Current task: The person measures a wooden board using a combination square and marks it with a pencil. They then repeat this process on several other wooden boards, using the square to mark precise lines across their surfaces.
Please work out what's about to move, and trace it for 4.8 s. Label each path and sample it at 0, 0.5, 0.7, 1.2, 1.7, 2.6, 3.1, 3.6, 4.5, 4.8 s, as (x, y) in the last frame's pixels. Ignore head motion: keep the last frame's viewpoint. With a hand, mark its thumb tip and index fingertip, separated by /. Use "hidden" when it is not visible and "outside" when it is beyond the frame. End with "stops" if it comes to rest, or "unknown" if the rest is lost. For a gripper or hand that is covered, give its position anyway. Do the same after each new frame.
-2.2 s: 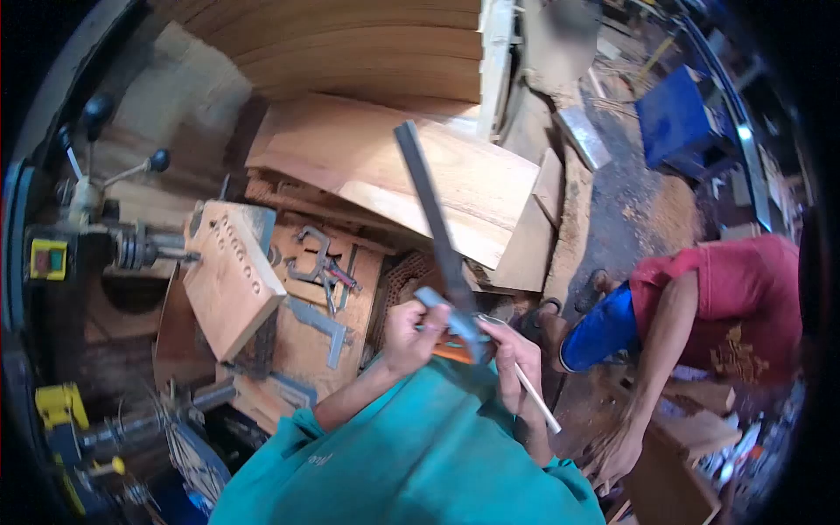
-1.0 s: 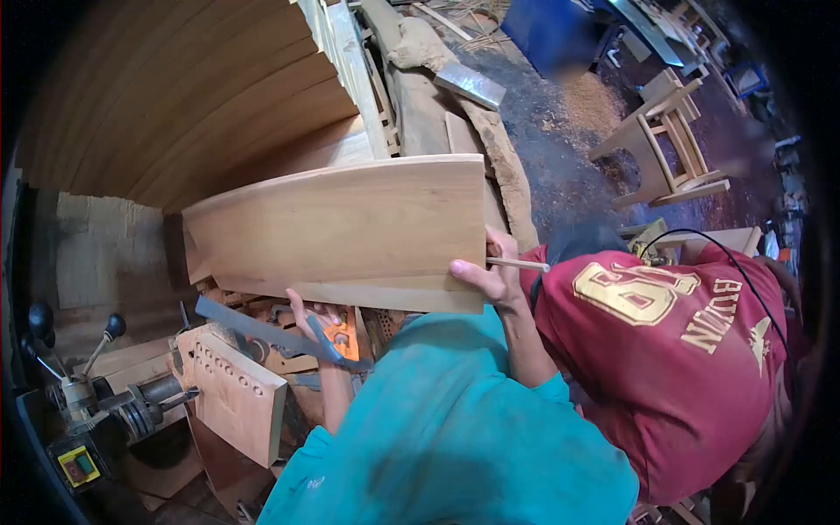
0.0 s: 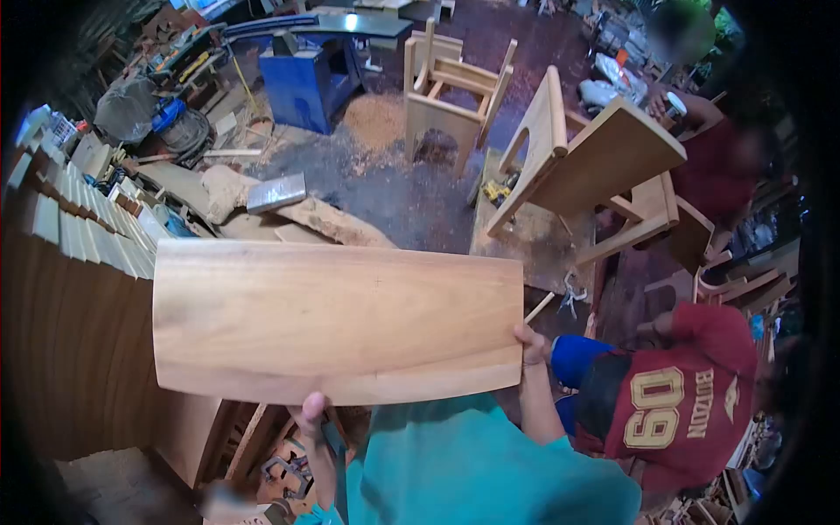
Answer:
combination square with orange head: (333, 455) (322, 321) (321, 276) (296, 169) (309, 202) hidden hidden (331, 194) (231, 244) (229, 244)
wooden pencil: (538, 310) (515, 281) (511, 247) (477, 119) (437, 22) (389, 19) (372, 48) (340, 78) (238, 201) (233, 203)
wide light wooden board: (335, 323) (408, 257) (403, 214) (363, 72) (367, 1) outside (369, 11) (363, 27) stops
left hand: (306, 378)/(316, 373) (326, 272)/(334, 283) (320, 226)/(330, 241) (290, 127)/(310, 126) (300, 184)/(316, 190) (306, 142)/(317, 151) (309, 153)/(322, 159) (313, 196)/(329, 196) (277, 210)/(227, 237) (274, 223)/(235, 228)
right hand: (511, 331)/(490, 305) (502, 297)/(485, 294) (491, 264)/(473, 263) (438, 120)/(432, 123) (413, 18)/(408, 27) (376, 12)/(380, 15) (360, 38)/(359, 43) (328, 85)/(322, 92) (248, 221)/(260, 230) (242, 213)/(255, 218)

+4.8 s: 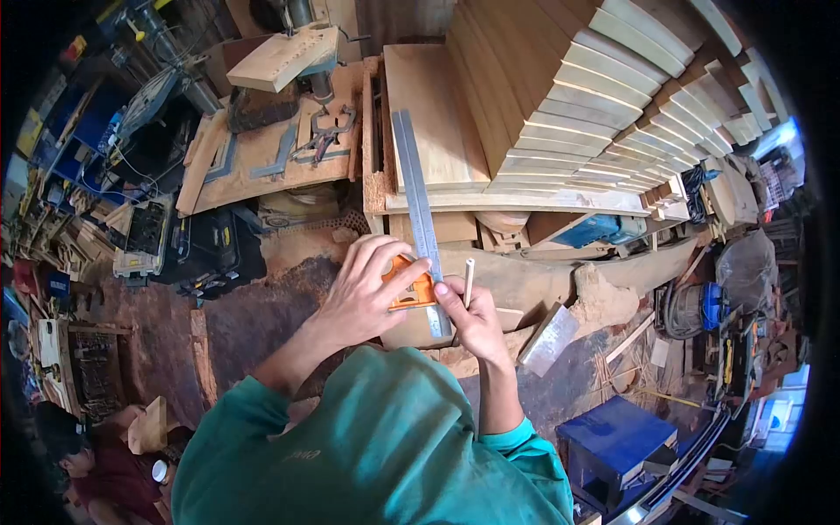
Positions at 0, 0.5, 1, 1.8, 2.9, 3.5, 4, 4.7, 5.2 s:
combination square with orange head: (424, 243) (438, 206) (447, 229) (446, 237) (463, 272) (459, 274) (506, 298) (569, 329) (556, 328)
wooden pencil: (469, 285) (506, 278) (513, 315) (521, 319) (554, 361) (604, 405) (618, 426) (588, 375) (564, 368)
left hand: (401, 302)/(425, 260) (402, 255)/(371, 193) (448, 284)/(451, 255) (456, 287)/(456, 252) (461, 278)/(477, 262) (416, 243)/(436, 219) (444, 230)/(464, 217) (534, 301)/(535, 275) (503, 287)/(517, 268)
right hand: (441, 282)/(430, 291) (468, 263)/(449, 270) (485, 289)/(465, 295) (495, 300)/(480, 309) (522, 336)/(513, 322) (564, 380)/(553, 371) (579, 406)/(570, 395) (594, 372)/(580, 344) (556, 352)/(556, 337)

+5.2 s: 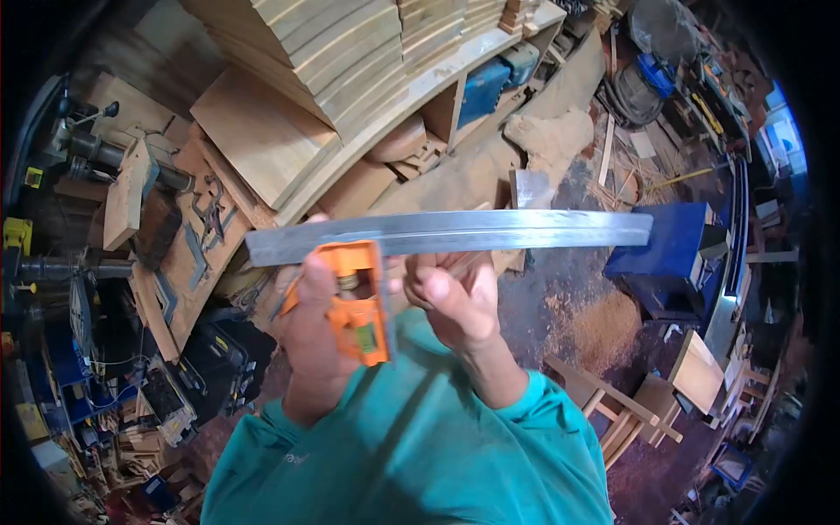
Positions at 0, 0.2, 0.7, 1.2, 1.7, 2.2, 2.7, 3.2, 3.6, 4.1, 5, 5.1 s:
combination square with orange head: (413, 235) (306, 196) (266, 234) (276, 240) (289, 248) (270, 262) (269, 266) (279, 265) (284, 257) (299, 250) (299, 255) (309, 255)
wooden pencil: (498, 251) (495, 251) (562, 280) (780, 411) hidden hidden hidden hidden hidden hidden hidden hidden
left hand: (293, 259)/(324, 217) (214, 260)/(243, 226) (205, 291)/(223, 271) (221, 291)/(236, 272) (241, 280)/(256, 268) (236, 290)/(249, 280) (228, 302)/(245, 287) (235, 301)/(243, 283) (232, 300)/(250, 284) (244, 288)/(259, 275) (245, 286)/(259, 265) (245, 289)/(259, 266)
right hand: (434, 260)/(429, 241) (481, 259)/(471, 241) unknown

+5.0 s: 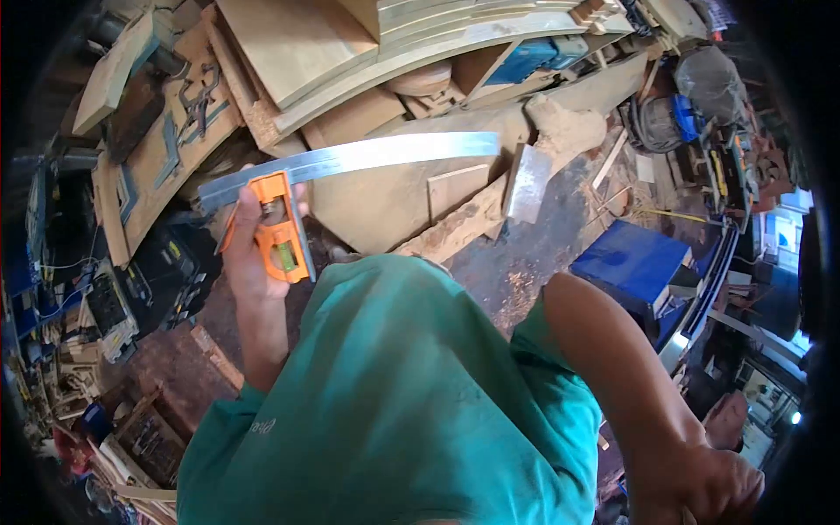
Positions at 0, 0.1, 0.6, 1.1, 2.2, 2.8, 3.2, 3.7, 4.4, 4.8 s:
combination square with orange head: (318, 164) (334, 167) (363, 183) (399, 179) (407, 173) (448, 204) (369, 176) (423, 186) (399, 178) (402, 181)
left hand: (239, 190)/(261, 167) (240, 193)/(263, 167) (303, 193)/(324, 153) (267, 192)/(322, 144) (274, 191)/(339, 146) (275, 190)/(349, 155) (269, 181)/(343, 146) (277, 171)/(349, 146) (273, 167)/(329, 129) (270, 168)/(335, 137)

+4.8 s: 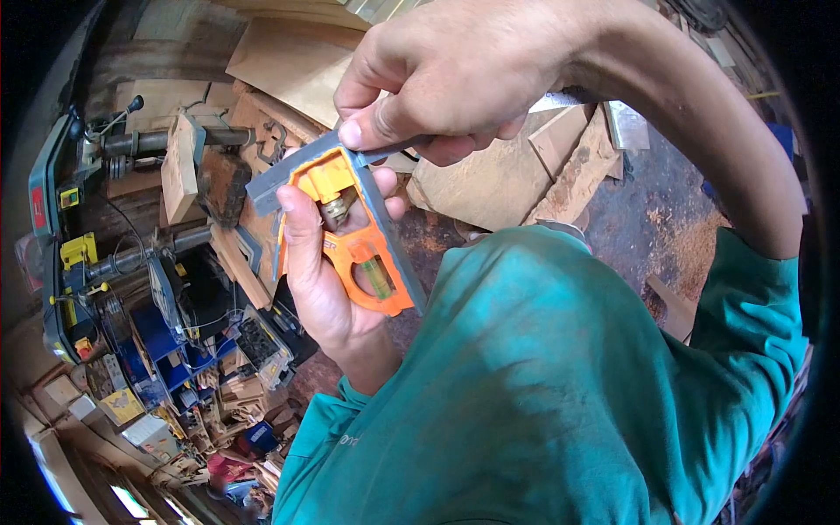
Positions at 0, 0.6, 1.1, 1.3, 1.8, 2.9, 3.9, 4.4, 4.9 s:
combination square with orange head: (360, 157) (377, 157) (311, 77) (389, 82) (368, 98) (308, 110) (326, 148) (356, 142) (362, 157)
left hand: (266, 199)/(315, 148) (282, 189)/(348, 142) (265, 184)/(285, 130) (311, 171)/(338, 120) (370, 192)/(351, 138) (341, 167)/(343, 148) (322, 219)/(329, 182) (343, 213)/(340, 173) (348, 217)/(342, 174)
right hand: (371, 135)/(443, 180) (388, 135)/(457, 191) (403, 203)/(422, 107) (361, 182)/(375, 143) (390, 185)/(380, 159) (378, 181)/(373, 158) (387, 247)/(393, 230) (411, 251)/(415, 232) (418, 245)/(428, 236)

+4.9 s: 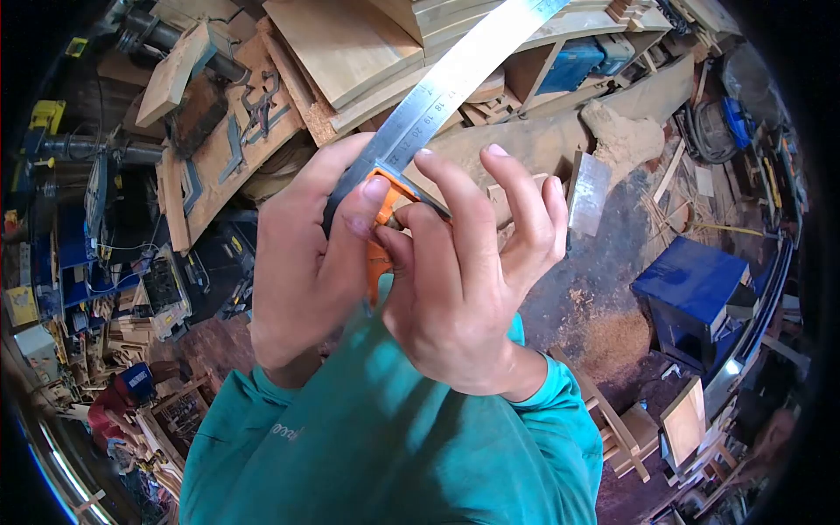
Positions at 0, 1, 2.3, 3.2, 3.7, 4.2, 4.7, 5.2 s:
combination square with orange head: (408, 131) (441, 174) (455, 151) (437, 125) (465, 141) (502, 115) (514, 156) (380, 170)
left hand: (376, 173)/(379, 137) (389, 225)/(393, 170) (406, 194)/(413, 154) (424, 166)/(419, 139) (444, 182)/(433, 163) (480, 148)/(474, 135) (480, 156)/(487, 145) (345, 97)/(355, 76)
right hand: (414, 226)/(428, 221) (428, 301)/(457, 261) (432, 270)/(460, 233) (434, 187)/(440, 173) (447, 201)/(449, 183) (502, 180)/(508, 168) (488, 209)/(482, 189) (390, 143)/(377, 133)

